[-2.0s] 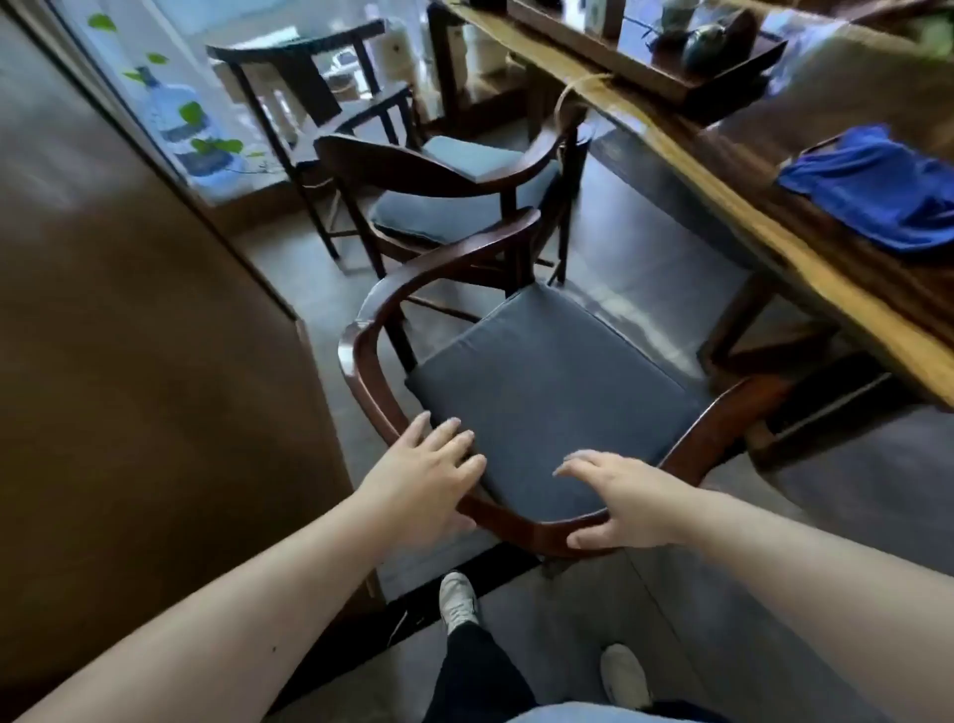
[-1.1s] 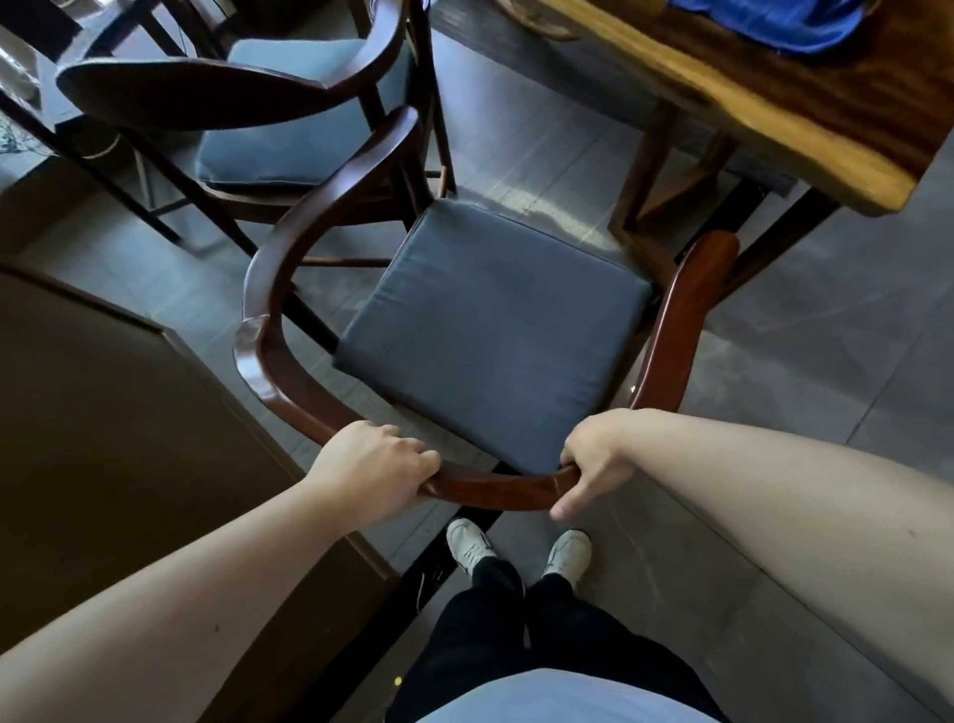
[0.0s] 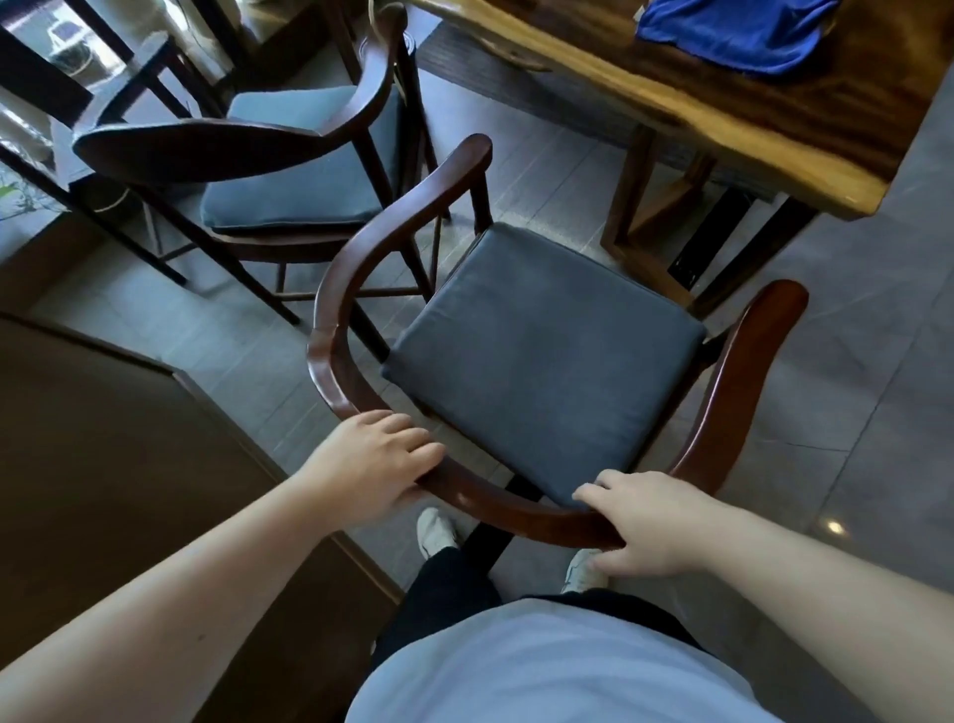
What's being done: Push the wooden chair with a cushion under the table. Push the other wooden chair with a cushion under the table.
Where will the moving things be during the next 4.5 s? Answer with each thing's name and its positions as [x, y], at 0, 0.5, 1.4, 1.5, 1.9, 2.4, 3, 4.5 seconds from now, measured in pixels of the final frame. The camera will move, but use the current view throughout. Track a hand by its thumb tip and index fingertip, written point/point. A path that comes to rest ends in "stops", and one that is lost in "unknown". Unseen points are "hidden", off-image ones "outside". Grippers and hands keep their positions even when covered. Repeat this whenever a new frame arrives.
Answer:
wooden armchair with blue-gray cushion: [544, 358] [519, 338] [531, 320] [536, 315] [547, 316] [565, 307] [564, 279] [582, 273]
left hand: [433, 493]/[444, 455] [359, 454]/[390, 409] [360, 353]/[373, 346] [363, 342]/[376, 332] [381, 346]/[391, 332] [424, 340]/[426, 330] [433, 289]/[431, 277] [293, 209]/[289, 179]
right hand: [583, 563]/[577, 495] [452, 514]/[470, 448] [458, 457]/[465, 426] [458, 446]/[467, 414] [520, 456]/[531, 436] [575, 438]/[579, 423] [568, 382]/[578, 365] [387, 236]/[395, 185]

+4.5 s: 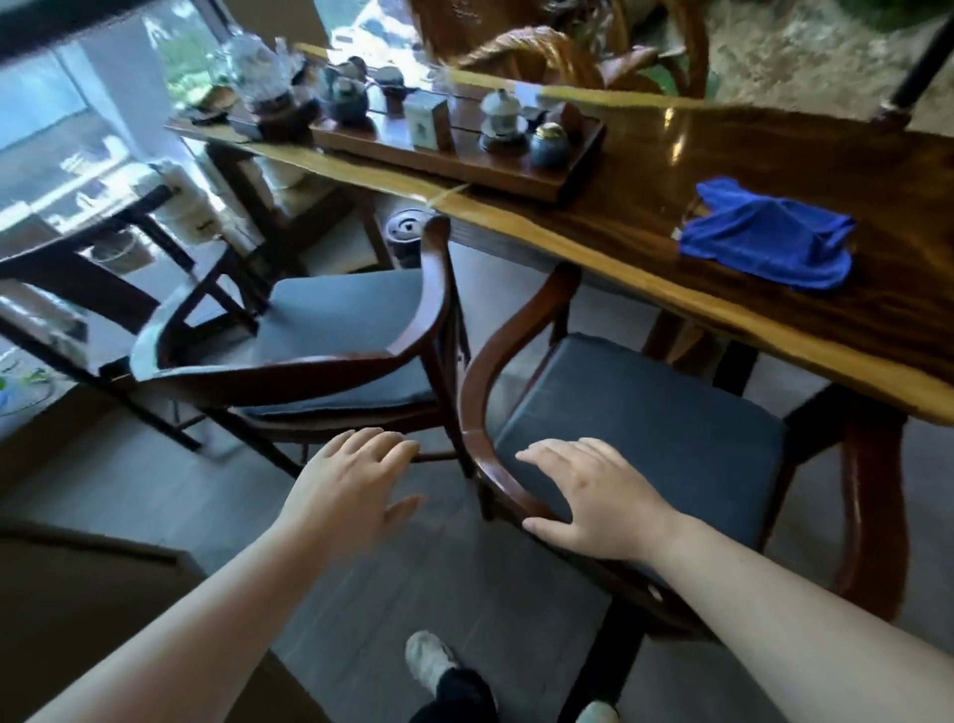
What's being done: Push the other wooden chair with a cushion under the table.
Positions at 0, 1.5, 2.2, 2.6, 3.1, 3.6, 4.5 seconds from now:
wooden armchair with blue-gray cushion: [340, 340] [343, 337] [319, 362] [317, 363] [313, 359] [316, 358] [343, 361]
left hand: [423, 498]/[408, 452] [269, 381]/[259, 379] [178, 433]/[177, 427] [105, 450]/[123, 417] [107, 423]/[123, 417] [111, 418]/[123, 408] [126, 404]/[146, 398]
right hand: [523, 518]/[520, 452] [352, 379]/[349, 369] [262, 449]/[272, 438] [214, 465]/[229, 439] [179, 451]/[211, 441] [171, 446]/[210, 440] [189, 444]/[227, 451]

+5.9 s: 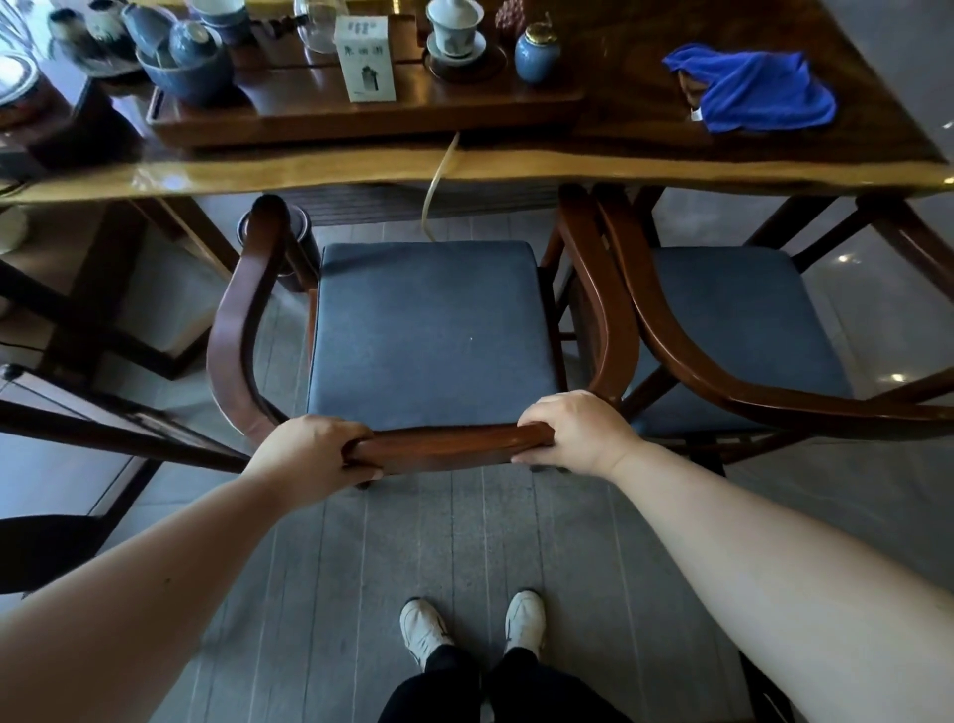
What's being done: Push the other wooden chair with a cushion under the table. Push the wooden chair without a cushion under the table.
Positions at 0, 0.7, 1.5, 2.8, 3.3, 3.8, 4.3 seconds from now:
wooden armchair with blue-gray cushion: [432, 335] [353, 336] stops
wooden chair without cushion: [52, 470] [52, 470] [52, 470] [52, 470] outside outside outside
left hand: [376, 470]/[368, 445] [349, 490]/[328, 418] outside outside outside outside outside
right hand: [509, 457]/[518, 433] [500, 474]/[494, 394] [152, 479]/[68, 371] outside outside outside outside

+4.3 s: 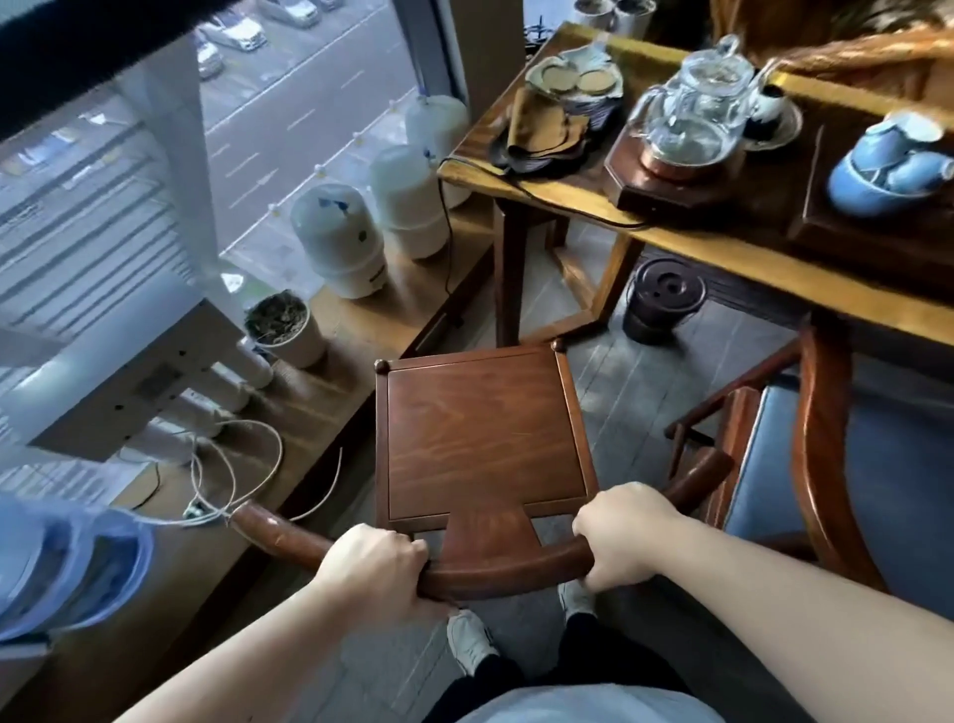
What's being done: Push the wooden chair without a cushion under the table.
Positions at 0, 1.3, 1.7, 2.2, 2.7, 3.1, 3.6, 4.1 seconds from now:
wooden chair without cushion: [481, 435] [504, 429] [525, 430] [535, 426] [569, 416] [577, 405] [588, 399] [593, 398]
left hand: [454, 614]/[409, 567] [335, 505]/[352, 497] [358, 474]/[375, 469] [373, 448]/[386, 450] [446, 438]/[453, 438] [457, 409]/[465, 408] [480, 411]/[487, 412] [512, 447]/[525, 413]
right hand: [587, 582]/[598, 555] [533, 598]/[538, 586] [534, 594]/[536, 581] [534, 584]/[539, 572] [629, 557]/[632, 548] [622, 530]/[621, 521] [663, 527]/[673, 518] [644, 526]/[655, 478]

